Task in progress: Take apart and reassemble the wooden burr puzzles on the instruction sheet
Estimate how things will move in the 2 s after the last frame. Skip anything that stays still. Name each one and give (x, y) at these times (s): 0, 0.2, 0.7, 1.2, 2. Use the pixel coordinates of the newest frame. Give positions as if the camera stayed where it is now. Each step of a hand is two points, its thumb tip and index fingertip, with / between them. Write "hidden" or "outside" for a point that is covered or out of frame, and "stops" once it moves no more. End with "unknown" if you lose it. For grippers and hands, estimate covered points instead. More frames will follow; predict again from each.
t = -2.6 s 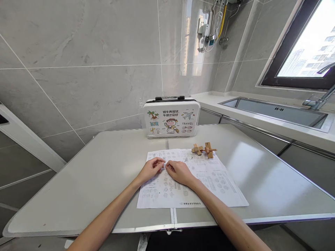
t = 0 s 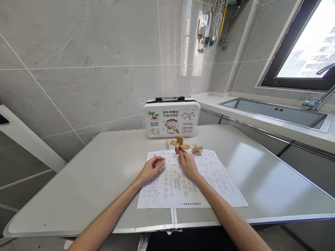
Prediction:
larger wooden cross-shaped burr puzzle: (180, 145) (168, 155) (163, 163) stops
left hand: (165, 163)/(165, 160) (166, 168)/(161, 150) (167, 173)/(164, 151) (168, 173)/(164, 152) (170, 176)/(166, 153)
right hand: (179, 151)/(177, 157) (171, 160)/(172, 168) (168, 167)/(169, 173) (174, 155)/(175, 167) (170, 159)/(174, 167)

